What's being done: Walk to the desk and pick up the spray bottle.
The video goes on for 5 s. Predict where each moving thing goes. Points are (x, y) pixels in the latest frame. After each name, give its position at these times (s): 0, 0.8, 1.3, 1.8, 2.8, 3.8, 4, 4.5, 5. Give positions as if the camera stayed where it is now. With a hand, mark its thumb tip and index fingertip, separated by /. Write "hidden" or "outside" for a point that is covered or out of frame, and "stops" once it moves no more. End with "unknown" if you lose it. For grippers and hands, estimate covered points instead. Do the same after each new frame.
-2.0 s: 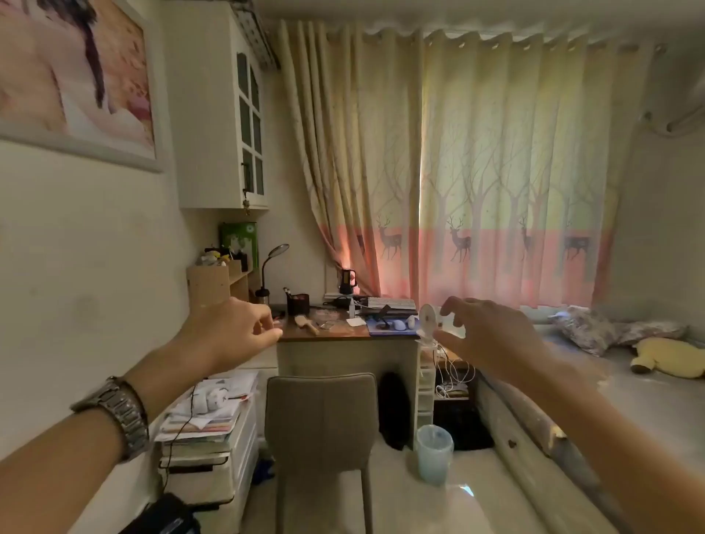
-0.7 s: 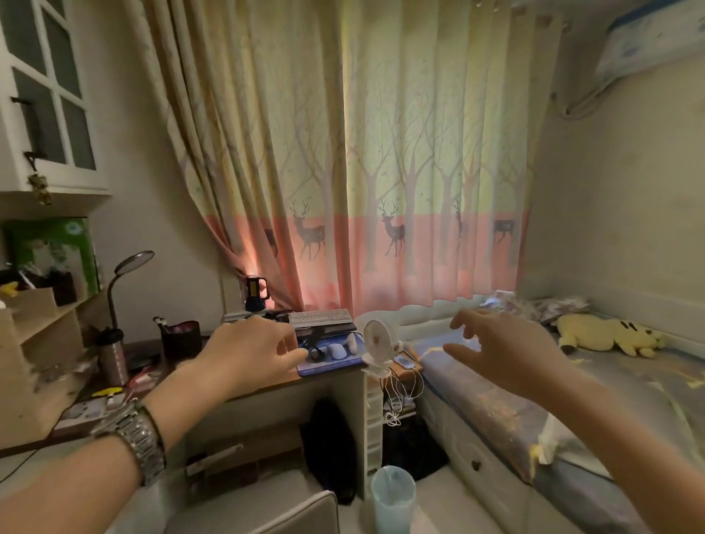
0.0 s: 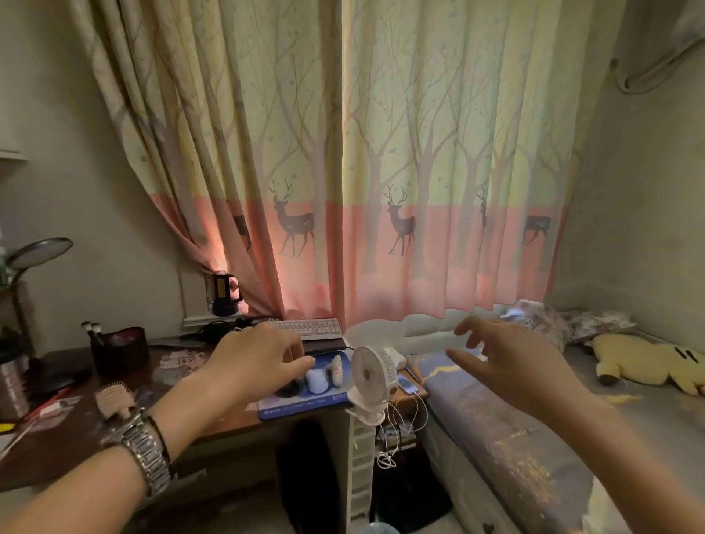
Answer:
left hand: (318, 353)/(305, 351) (287, 309)/(276, 313) (244, 301)/(235, 308) (227, 295)/(219, 301) (171, 310)/(164, 315) (157, 385)/(153, 382) (163, 403)/(162, 392) (165, 406)/(164, 401) (175, 402)/(170, 400)
right hand: (444, 346)/(450, 328) (350, 303)/(352, 296) (300, 301)/(302, 296) (273, 290)/(275, 285) (216, 301)/(219, 297) (197, 377)/(202, 370) (194, 383)/(200, 376) (191, 392)/(193, 383) (192, 387)/(194, 380)

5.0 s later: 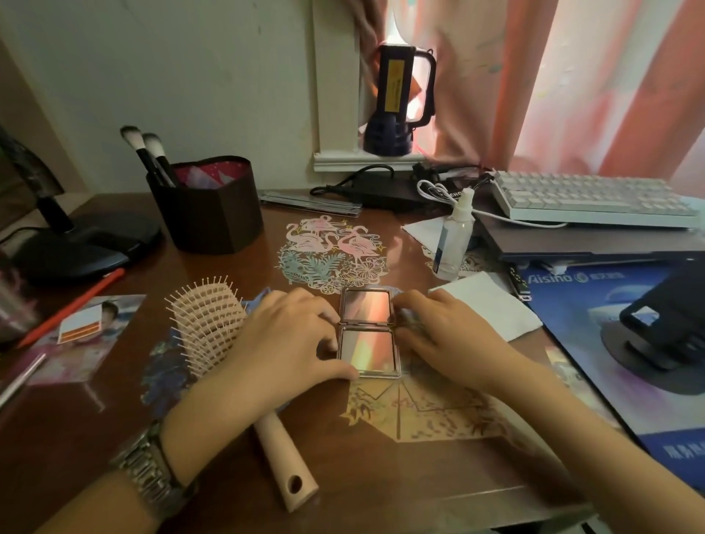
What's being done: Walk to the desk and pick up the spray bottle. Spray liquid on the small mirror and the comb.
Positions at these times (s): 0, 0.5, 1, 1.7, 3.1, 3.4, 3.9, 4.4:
small clear spray bottle: (454, 237) (454, 237) (453, 239) (451, 230) (436, 320) (443, 323) (454, 362) (433, 346)
left hand: (372, 369)/(345, 348) (364, 305)/(353, 298) (348, 315)/(343, 295) (337, 307)/(331, 281) (310, 303)/(301, 288) (293, 293)/(285, 278) (259, 285)/(254, 277) (252, 280)/(247, 274)
right hand: (395, 320)/(391, 300) (427, 269)/(420, 247) (450, 225)/(466, 178) (431, 229)/(455, 175) (413, 334)/(408, 284) (421, 344)/(411, 282) (429, 382)/(423, 324) (406, 372)/(391, 307)

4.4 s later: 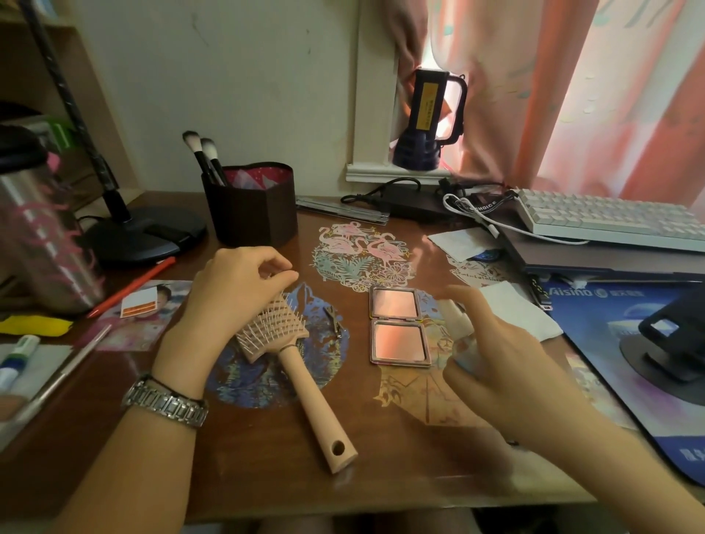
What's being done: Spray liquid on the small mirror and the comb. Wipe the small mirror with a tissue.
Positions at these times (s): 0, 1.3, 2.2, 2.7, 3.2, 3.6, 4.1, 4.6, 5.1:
small clear spray bottle: (463, 339) (362, 377) (400, 437) (419, 452) (482, 251) (440, 234) (431, 241) stops
left hand: (298, 271)/(293, 266) (238, 319)/(242, 310) (253, 332)/(247, 319) (253, 337)/(246, 320) (254, 338)/(249, 318) (250, 341)/(253, 321) (251, 340)/(252, 320) (249, 342)/(252, 318) (254, 304)/(255, 292)
right hand: (439, 358)/(432, 297) (340, 399)/(317, 341) (376, 467)/(359, 410) (397, 486)/(385, 436) (456, 233)/(471, 166) (424, 234)/(450, 176) (419, 236)/(442, 182) (426, 232)/(457, 162) (496, 301)/(500, 263)

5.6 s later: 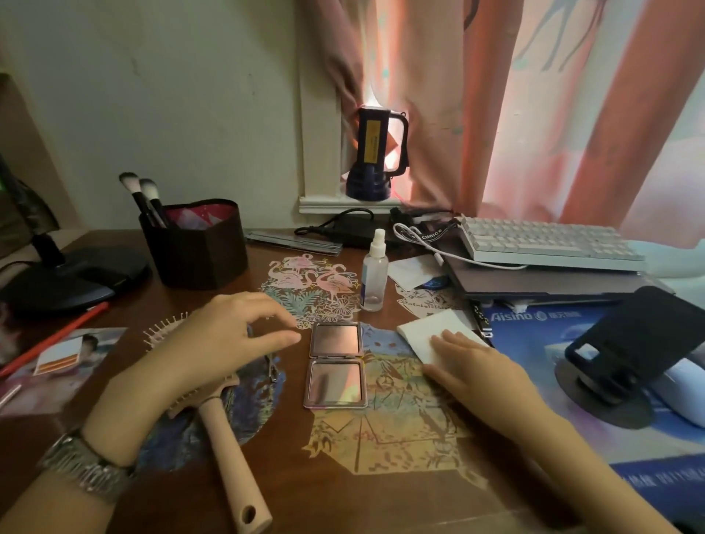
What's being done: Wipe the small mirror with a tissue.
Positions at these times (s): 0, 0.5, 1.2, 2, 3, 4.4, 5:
small folding compact mirror: (336, 363) (336, 363) (327, 341) (326, 340) (335, 335) (334, 376) (328, 380)
folded white tissue: (438, 336) (417, 324) (330, 368) (329, 366) (309, 362) (333, 338) (333, 343)
left hand: (301, 336)/(303, 327) (300, 359)/(302, 335) (317, 408)/(315, 342) (312, 406)/(311, 339) (309, 416)/(309, 339) (316, 400)/(309, 338) (321, 395)/(311, 336)
right hand: (422, 356)/(424, 329) (428, 338)/(417, 330) (345, 401)/(329, 382) (345, 404)/(326, 373) (322, 394)/(304, 368) (342, 363)/(325, 335) (343, 364)/(323, 339)

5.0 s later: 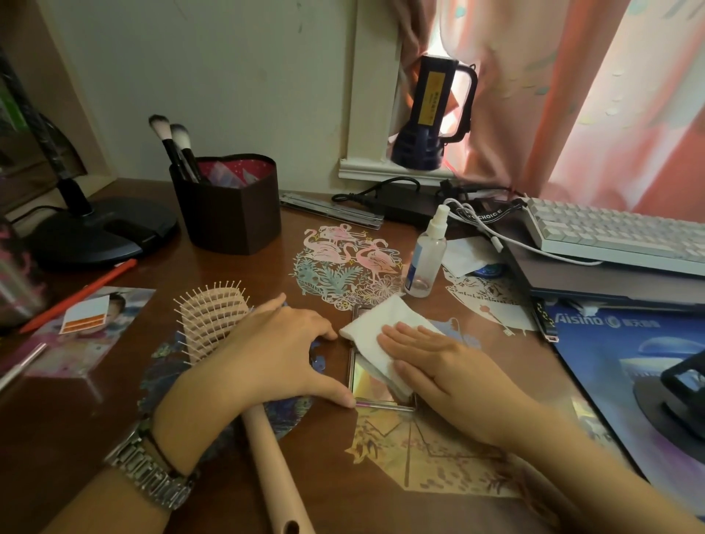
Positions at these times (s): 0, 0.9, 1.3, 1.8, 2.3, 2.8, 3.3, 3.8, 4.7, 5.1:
small folding compact mirror: (373, 374) (374, 380) (372, 383) (374, 385) (377, 373) (378, 368) (379, 368) (385, 365) stops
folded white tissue: (386, 336) (378, 331) (370, 326) (363, 323) (376, 317) (384, 317) (383, 318) (387, 325) (466, 351) (478, 367)
thin metal hair clip: hidden hidden hidden hidden hidden hidden hidden (300, 336) (327, 339) (415, 457)
left hand: (370, 394)/(355, 321) (370, 395)/(355, 320) (367, 396)/(351, 323) (367, 398)/(352, 325) (363, 397)/(351, 326) (366, 398)/(350, 327) (365, 398)/(349, 327) (348, 375)/(328, 314) (331, 342)/(316, 342) (411, 453)/(399, 428)
right hand: (392, 358)/(368, 326) (381, 351)/(358, 321) (374, 350)/(351, 318) (364, 348)/(344, 316) (379, 341)/(359, 308) (390, 341)/(370, 314) (389, 340)/(373, 321) (408, 328)/(392, 342) (485, 359)/(474, 368) (498, 380)/(479, 376)

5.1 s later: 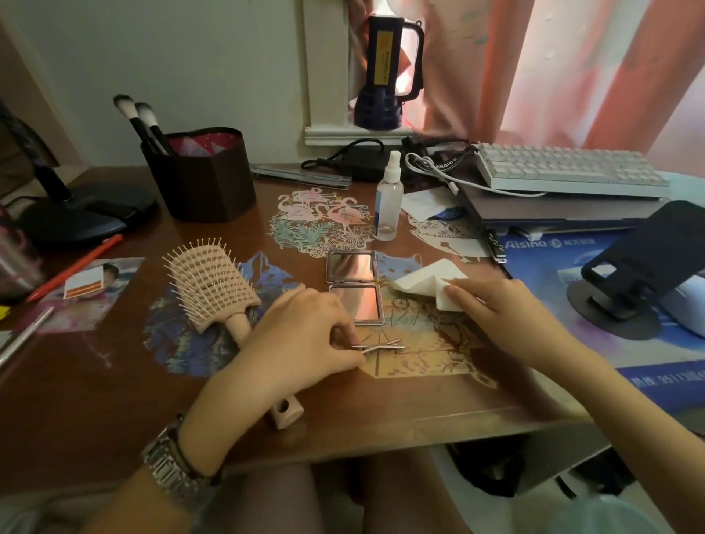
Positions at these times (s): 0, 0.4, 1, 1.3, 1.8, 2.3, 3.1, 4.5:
folded white tissue: (433, 283) (411, 323) (389, 343) (403, 340) (393, 342) (400, 339) (437, 320) (437, 282)
thin metal hair clip: (379, 348) (377, 353) (367, 352) (363, 352) (361, 352) (360, 352) (380, 351) (304, 265)
left hand: (377, 348)/(368, 334) (376, 355)/(366, 338) (369, 349)/(362, 340) (374, 352)/(364, 337) (371, 349)/(359, 342) (373, 354)/(361, 341) (372, 352)/(362, 333) (297, 269)/(288, 257)
right hand: (448, 288)/(436, 292) (421, 335)/(398, 313) (388, 370)/(366, 341) (403, 367)/(383, 339) (387, 374)/(364, 345) (390, 375)/(368, 342) (434, 346)/(409, 325) (425, 306)/(411, 288)

